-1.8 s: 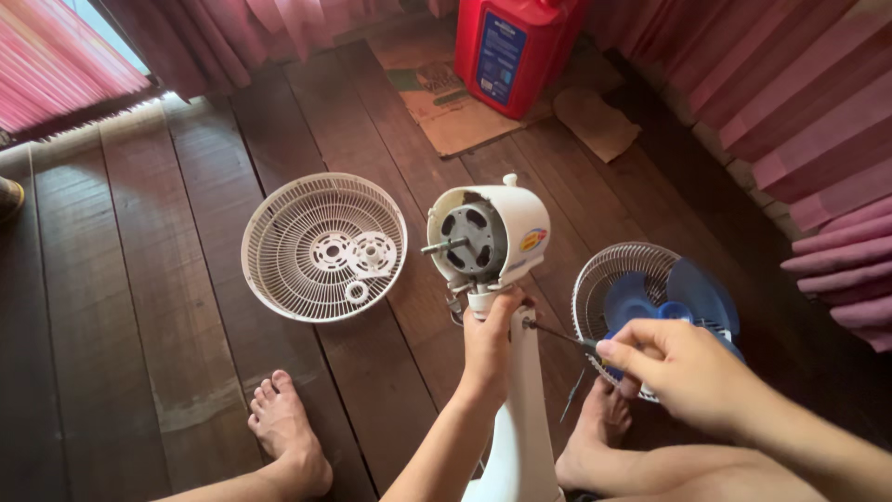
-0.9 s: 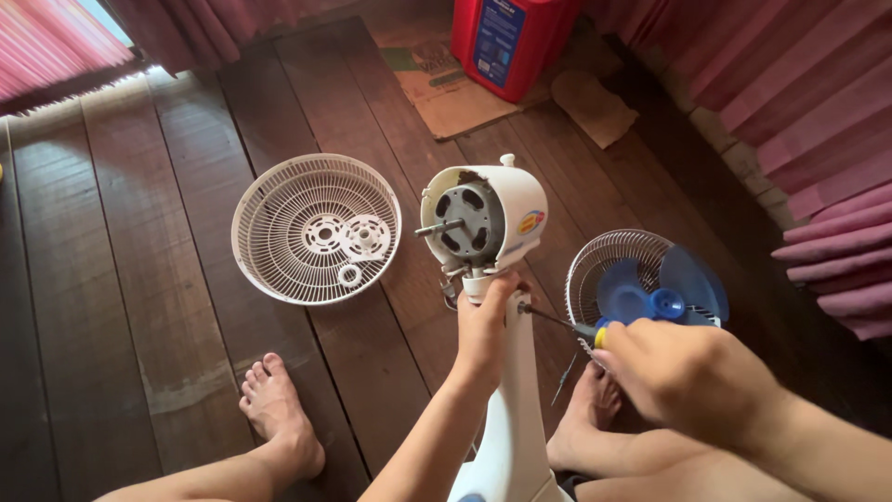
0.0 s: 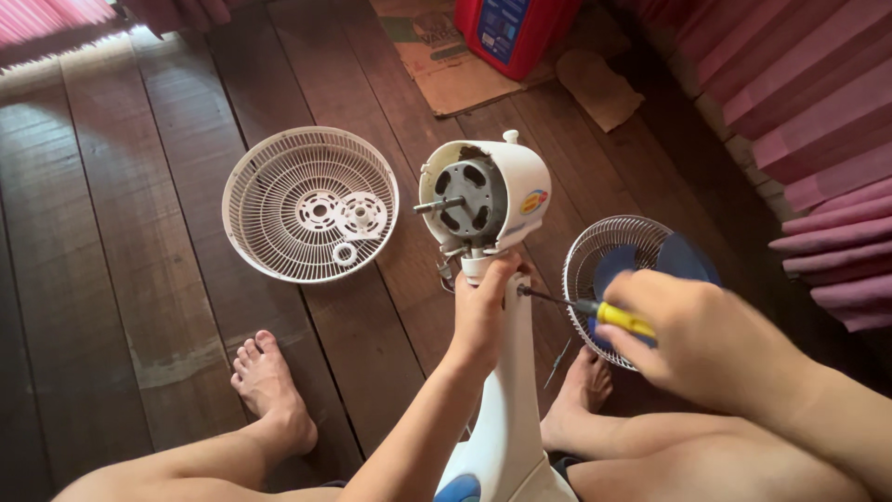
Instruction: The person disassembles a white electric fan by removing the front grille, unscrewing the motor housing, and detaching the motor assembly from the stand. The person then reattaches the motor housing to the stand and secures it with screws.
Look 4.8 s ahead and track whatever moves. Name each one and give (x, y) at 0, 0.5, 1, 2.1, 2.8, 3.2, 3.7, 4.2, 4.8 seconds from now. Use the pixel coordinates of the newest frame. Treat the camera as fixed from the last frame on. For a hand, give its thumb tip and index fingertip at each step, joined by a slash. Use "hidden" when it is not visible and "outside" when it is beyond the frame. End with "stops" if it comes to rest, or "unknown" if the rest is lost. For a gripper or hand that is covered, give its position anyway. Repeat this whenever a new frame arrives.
right hand: (612, 335)/(621, 308) (614, 326)/(623, 288) (621, 334)/(628, 309) (605, 327)/(620, 310) (598, 308)/(609, 329) (622, 324)/(628, 333) (605, 322)/(610, 304) (632, 321)/(626, 299) (609, 316)/(621, 323)

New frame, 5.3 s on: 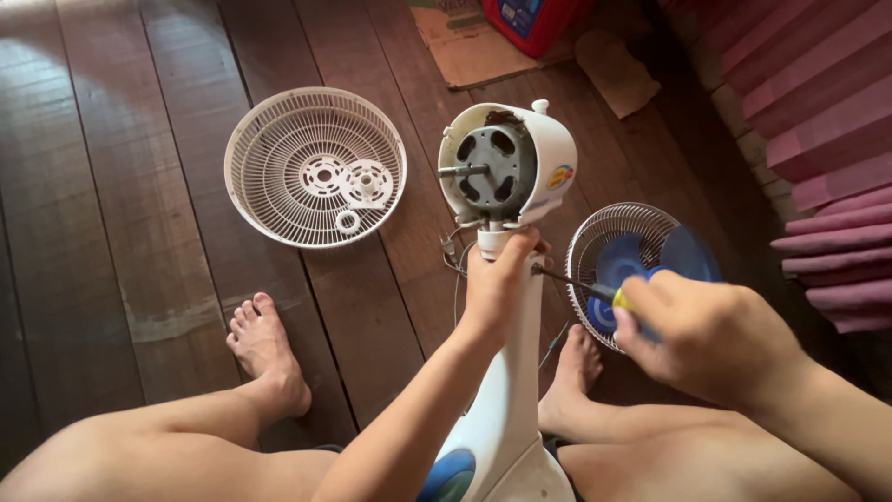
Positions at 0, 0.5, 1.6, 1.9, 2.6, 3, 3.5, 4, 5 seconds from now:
yellow-handled screwdriver: (615, 297) (613, 288) (613, 289) (613, 292) (604, 304) (598, 292) (592, 286) (606, 280) (588, 286)
left hand: (529, 233)/(536, 232) (532, 236)/(540, 236) (532, 237)/(538, 238) (526, 236)/(534, 233) (519, 237)/(525, 240) (517, 237)/(521, 237) (508, 234)/(517, 238) (509, 233)/(518, 234) (501, 235)/(506, 238)
right hand: (619, 316)/(638, 306) (642, 306)/(639, 287) (636, 300)/(628, 267) (603, 309)/(610, 317) (613, 324)/(623, 305) (608, 308)/(607, 312) (598, 311)/(611, 287) (614, 289)/(630, 265) (601, 308)/(610, 283)

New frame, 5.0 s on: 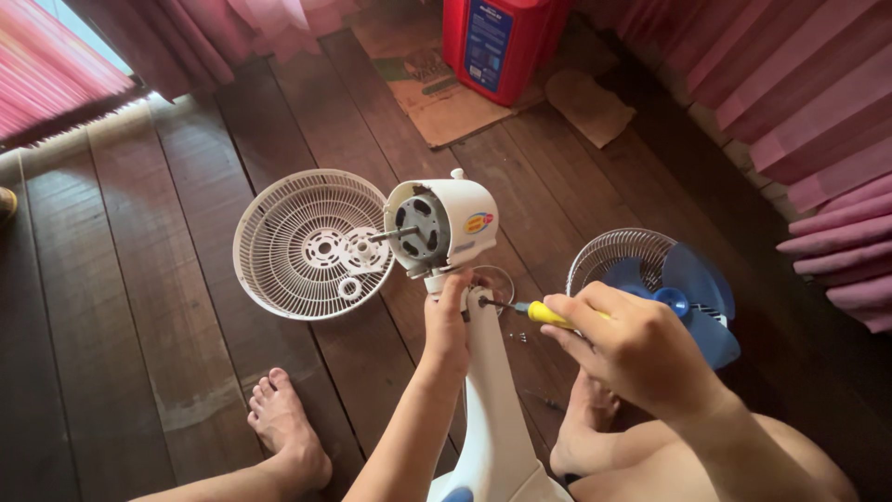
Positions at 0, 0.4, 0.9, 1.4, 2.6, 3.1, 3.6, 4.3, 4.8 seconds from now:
yellow-handled screwdriver: (534, 311) (537, 302) (540, 307) (544, 303) (553, 313) (552, 316) (547, 326) (551, 311) (559, 314)
left hand: (466, 272)/(474, 274) (466, 272)/(477, 279) (463, 274)/(473, 277) (471, 274)/(483, 282) (478, 274)/(488, 277) (478, 274)/(488, 277) (476, 276)/(485, 277) (490, 275)/(498, 276) (489, 275)/(497, 276)
right hand: (550, 331)/(553, 306) (549, 320)/(568, 287) (551, 304)/(568, 317) (549, 307)/(591, 326) (559, 336)/(567, 315) (562, 337)/(562, 314) (535, 347)/(549, 342) (597, 324)/(563, 293) (593, 331)/(596, 310)

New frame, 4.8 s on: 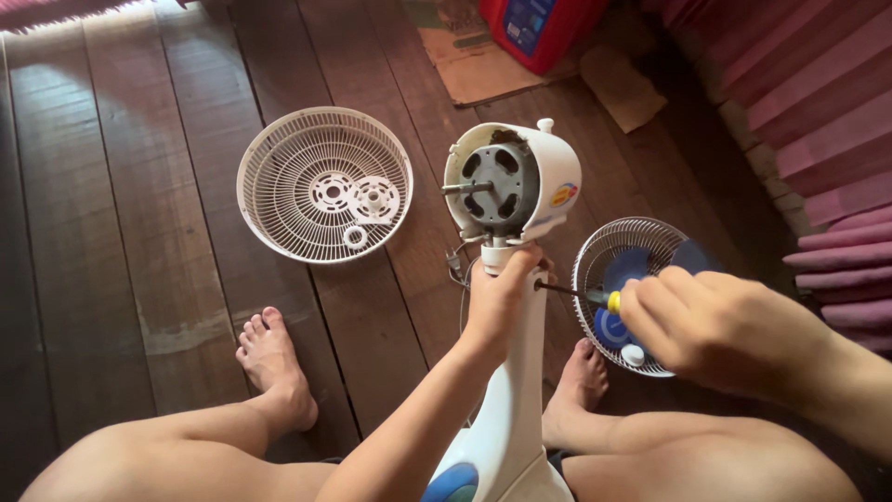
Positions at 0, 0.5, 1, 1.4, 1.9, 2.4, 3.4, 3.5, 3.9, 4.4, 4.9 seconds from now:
white electric fan body with motor and stand: (523, 300) (521, 298) (517, 297) (519, 301) (513, 301) (517, 297) (515, 300) (511, 298) (467, 258) (430, 253) (460, 262)
yellow-handled screwdriver: (610, 300) (608, 288) (600, 291) (607, 296) (595, 293) (578, 285) (586, 306) (607, 307) (600, 332) (554, 334) (545, 342)
left hand: (534, 251)/(539, 254) (532, 250)/(538, 255) (527, 248)/(534, 250) (529, 252)/(539, 259) (524, 251)/(532, 255) (524, 249)/(533, 256) (519, 250)/(526, 255) (518, 245)/(523, 252) (469, 191)/(465, 185) (435, 190)/(425, 191) (489, 198)/(453, 181)
right hand: (645, 321)/(652, 300) (641, 305)/(657, 295) (629, 308)/(638, 291) (621, 321)/(629, 295) (620, 300)/(611, 268) (631, 294)/(633, 285) (590, 316)/(603, 347) (608, 313)/(607, 338) (590, 322)/(599, 315) (546, 337)/(560, 331) (438, 322)/(444, 259)

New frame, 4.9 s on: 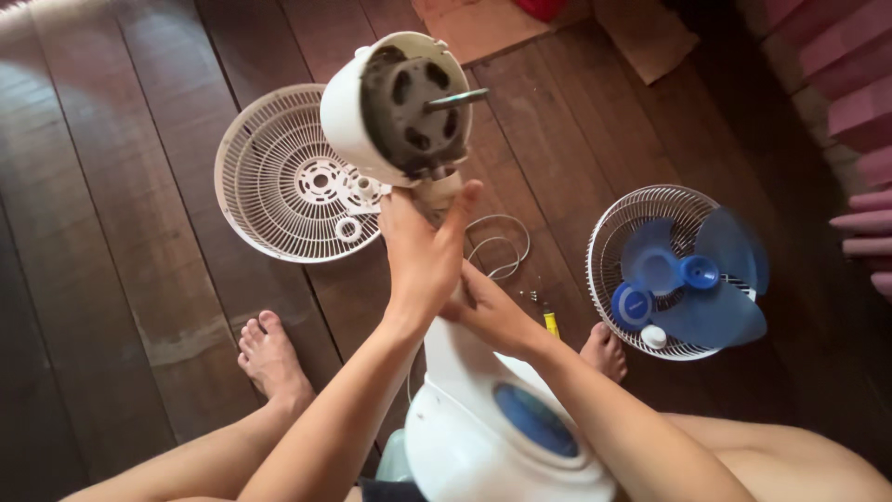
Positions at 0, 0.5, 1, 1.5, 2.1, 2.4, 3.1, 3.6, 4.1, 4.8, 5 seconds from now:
white electric fan body with motor and stand: (449, 258) (482, 260) (478, 272) (433, 302) (413, 264) (405, 256) (415, 255) (424, 265) (416, 258) (406, 243) (409, 245)
small metal nut: hidden hidden hidden hidden hidden (481, 260) (532, 186) (534, 254) (492, 246) (428, 254) (425, 256)
left hand: (476, 189)/(433, 167) (365, 242)/(348, 214) (404, 359)/(379, 327) (467, 318)/(465, 310) (449, 278)/(440, 267) (441, 271)/(435, 257) (458, 277)/(448, 259) (476, 308)/(464, 259) (464, 294)/(458, 255) (365, 247)/(444, 245) (384, 245)/(444, 248)
right hand: (430, 322)/(436, 246) (464, 331)/(464, 269) (465, 381)/(444, 314) (492, 352)/(474, 331) (484, 262)/(485, 258) (481, 268)/(484, 260) (523, 202)/(535, 173) (529, 274)/(533, 229) (490, 264)/(496, 228) (437, 265)/(432, 231) (439, 267)/(430, 236)

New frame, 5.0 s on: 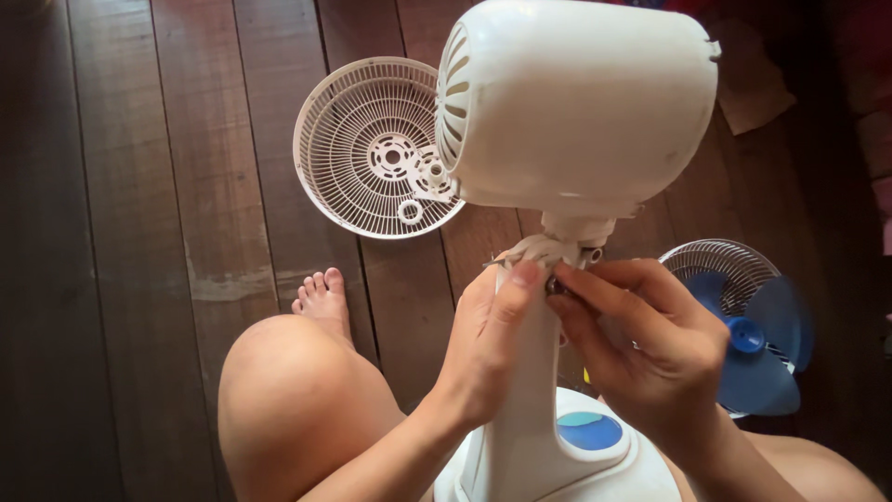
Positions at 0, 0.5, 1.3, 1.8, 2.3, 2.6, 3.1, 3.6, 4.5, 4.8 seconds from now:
white electric fan body with motor and stand: (537, 271) (535, 273) (520, 268) stops
small metal nut: (553, 286) (554, 284) (538, 266) (534, 265) (538, 262) (535, 265) (537, 268) (535, 270) (533, 261) (530, 263)
left hand: (525, 269)/(561, 279) (540, 286)/(560, 285) (522, 271)/(546, 264) (521, 273)/(543, 267) (528, 271)/(547, 268) (523, 273)/(549, 266) (526, 284)/(550, 265) (525, 284)/(547, 267) (520, 268)/(545, 259) (522, 274)/(542, 267)
right hand: (561, 299)/(569, 269) (561, 290)/(578, 273) (536, 290)/(550, 257) (532, 295)/(546, 260) (529, 298)/(551, 272) (533, 300)/(548, 265) (534, 305)/(565, 266) (529, 299)/(552, 269) (526, 301)/(543, 261) (526, 299)/(542, 262)

